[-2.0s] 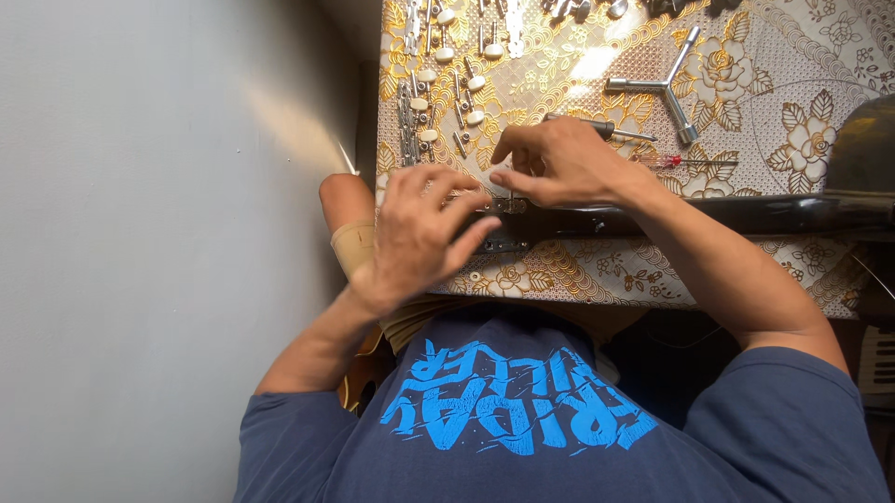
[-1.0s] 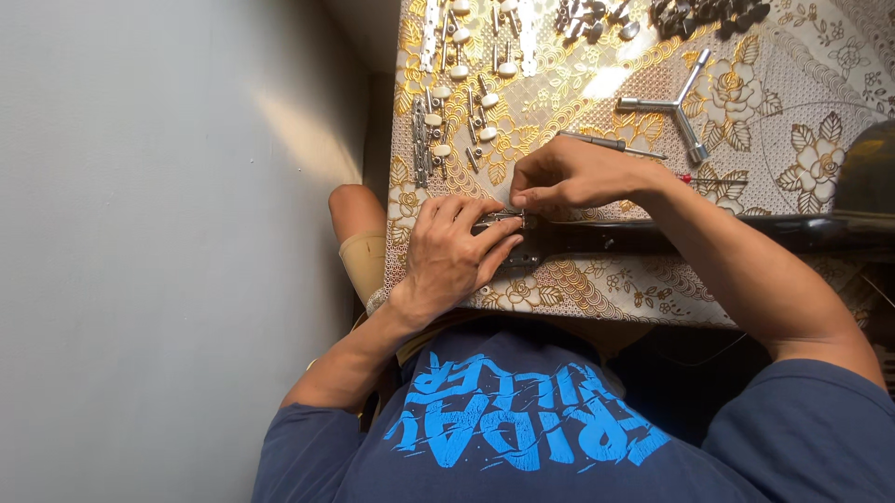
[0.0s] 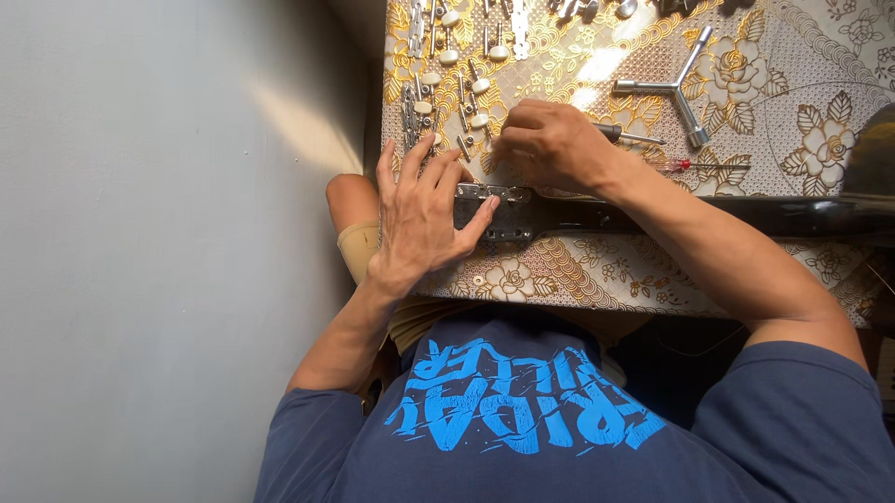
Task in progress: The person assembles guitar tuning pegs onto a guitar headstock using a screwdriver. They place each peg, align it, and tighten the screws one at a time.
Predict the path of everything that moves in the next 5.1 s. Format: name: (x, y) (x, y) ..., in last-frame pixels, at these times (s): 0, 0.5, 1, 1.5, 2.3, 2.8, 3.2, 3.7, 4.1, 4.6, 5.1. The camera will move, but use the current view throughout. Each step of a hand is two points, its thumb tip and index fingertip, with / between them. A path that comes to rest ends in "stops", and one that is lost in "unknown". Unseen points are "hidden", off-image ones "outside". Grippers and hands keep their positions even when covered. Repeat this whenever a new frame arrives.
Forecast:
small screwdriver with clear and red handle: (682, 165) (682, 165) hidden hidden (706, 153) (694, 116) (455, 167) (423, 174) (405, 185) (392, 189) (390, 180)
black guitar: (727, 215) (723, 216) (696, 212) (691, 205) (733, 210) (688, 207) (707, 220) (680, 217) (672, 219) (676, 220) (685, 213)
left hand: (497, 200)/(467, 185) (498, 201)/(468, 183) (486, 194)/(476, 185) (451, 190)/(444, 160) (447, 182)/(445, 171) (443, 179)/(443, 166) (440, 196)/(450, 175) (435, 192)/(445, 181) (435, 194)/(442, 183) (443, 187)/(453, 187) (446, 184)/(453, 200)
right hand: (509, 146)/(509, 153) (494, 151)/(492, 162) (595, 116)/(607, 106) (593, 140)/(599, 109) (673, 174)/(680, 152) (669, 130)/(690, 112) (506, 165)/(509, 123) (474, 166)/(478, 133) (460, 182)/(457, 150) (451, 177)/(460, 155) (454, 171)/(456, 156)

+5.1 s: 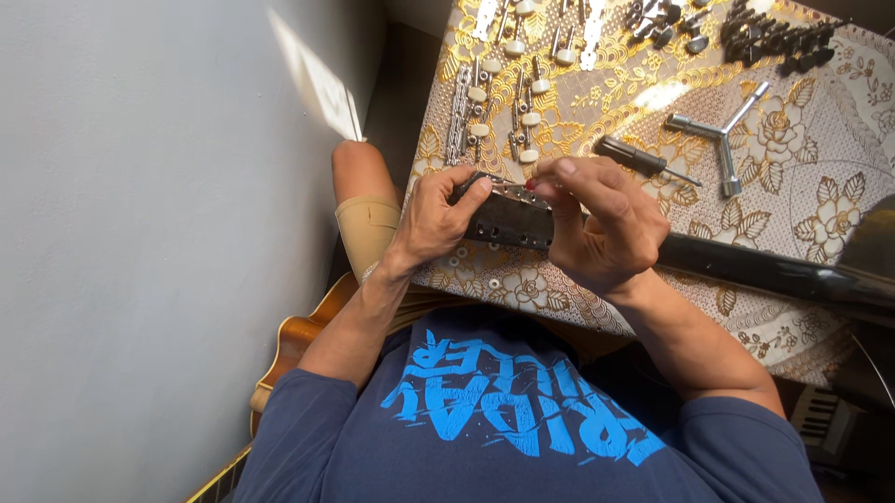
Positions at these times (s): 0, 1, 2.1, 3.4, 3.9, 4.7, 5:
small screwdriver with clear and red handle: (531, 184) (534, 179) (538, 186) (525, 188) (533, 185) (549, 178) (555, 180)
black guitar: (727, 261) (730, 268) (738, 271) (676, 268) (664, 260) (675, 261) (682, 264)
right hand: (538, 177)/(549, 162) (548, 171)/(566, 165) (544, 188)/(562, 175) (530, 193)/(530, 188) (541, 188)/(537, 182) (555, 176)/(558, 163) (560, 183)/(564, 178)

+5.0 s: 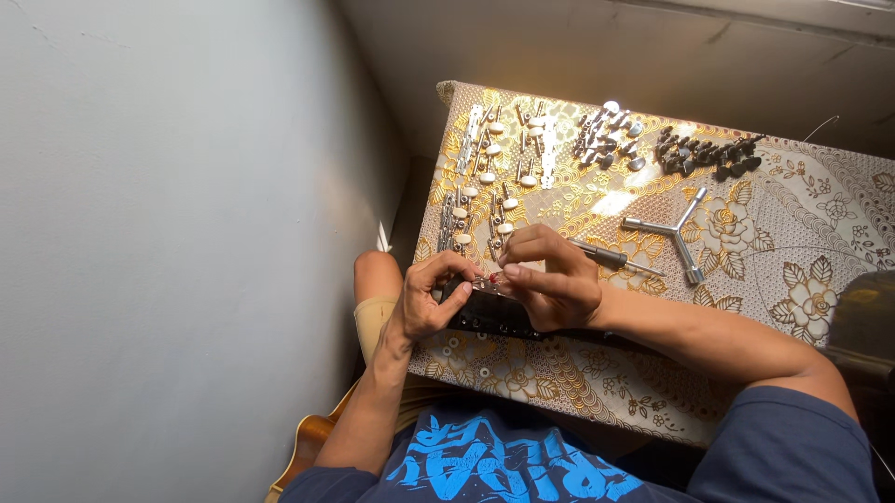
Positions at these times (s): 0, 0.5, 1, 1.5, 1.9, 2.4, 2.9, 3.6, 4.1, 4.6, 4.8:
black guitar: (636, 345) (630, 342) (635, 347) (740, 363) (725, 359) (724, 361) (725, 360) (727, 365) (723, 361) stops
right hand: (500, 280)/(498, 276) (502, 274)/(502, 256) (492, 273)/(495, 264) (493, 276)/(497, 265) (497, 288)/(494, 287) (504, 288)/(502, 287) (507, 288)/(504, 285) (507, 293)/(503, 287) (506, 297)/(508, 281) (510, 292)/(515, 282) (508, 287)/(511, 273)

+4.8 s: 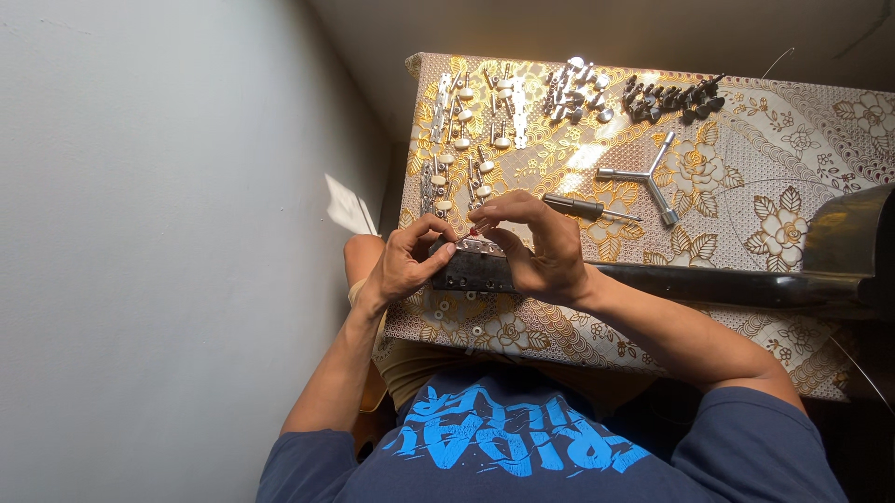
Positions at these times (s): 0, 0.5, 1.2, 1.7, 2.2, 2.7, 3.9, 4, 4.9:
black guitar: (692, 284) (690, 286) (691, 280) (696, 281) (693, 282) (691, 284) (687, 285) (685, 286) (675, 279)
right hand: (481, 229)/(481, 213) (475, 239)/(472, 228) (485, 231)/(482, 220) (488, 232)/(489, 219) (480, 221)/(482, 207) (491, 216)/(494, 205) (477, 227)/(472, 212) (479, 228)/(476, 214) (485, 224)/(487, 212)

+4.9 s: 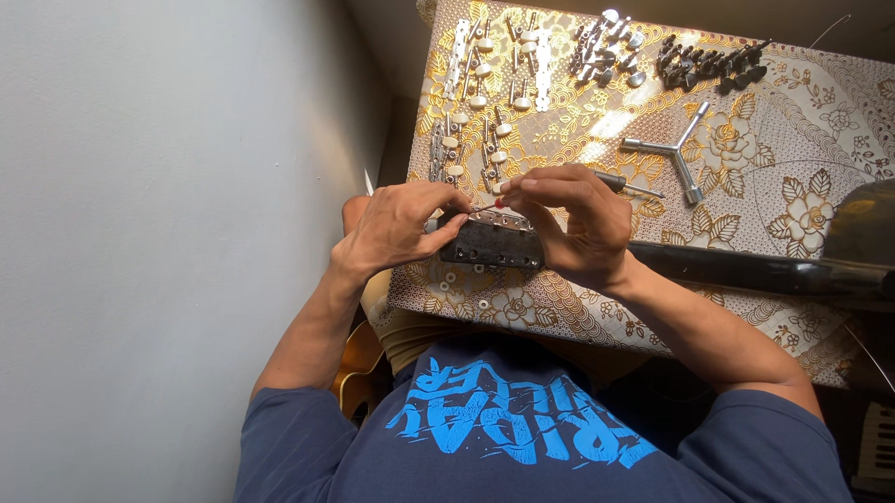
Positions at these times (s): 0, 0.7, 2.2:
right hand: (512, 197)/(518, 184) (506, 197)/(508, 186) (505, 199)/(499, 183)

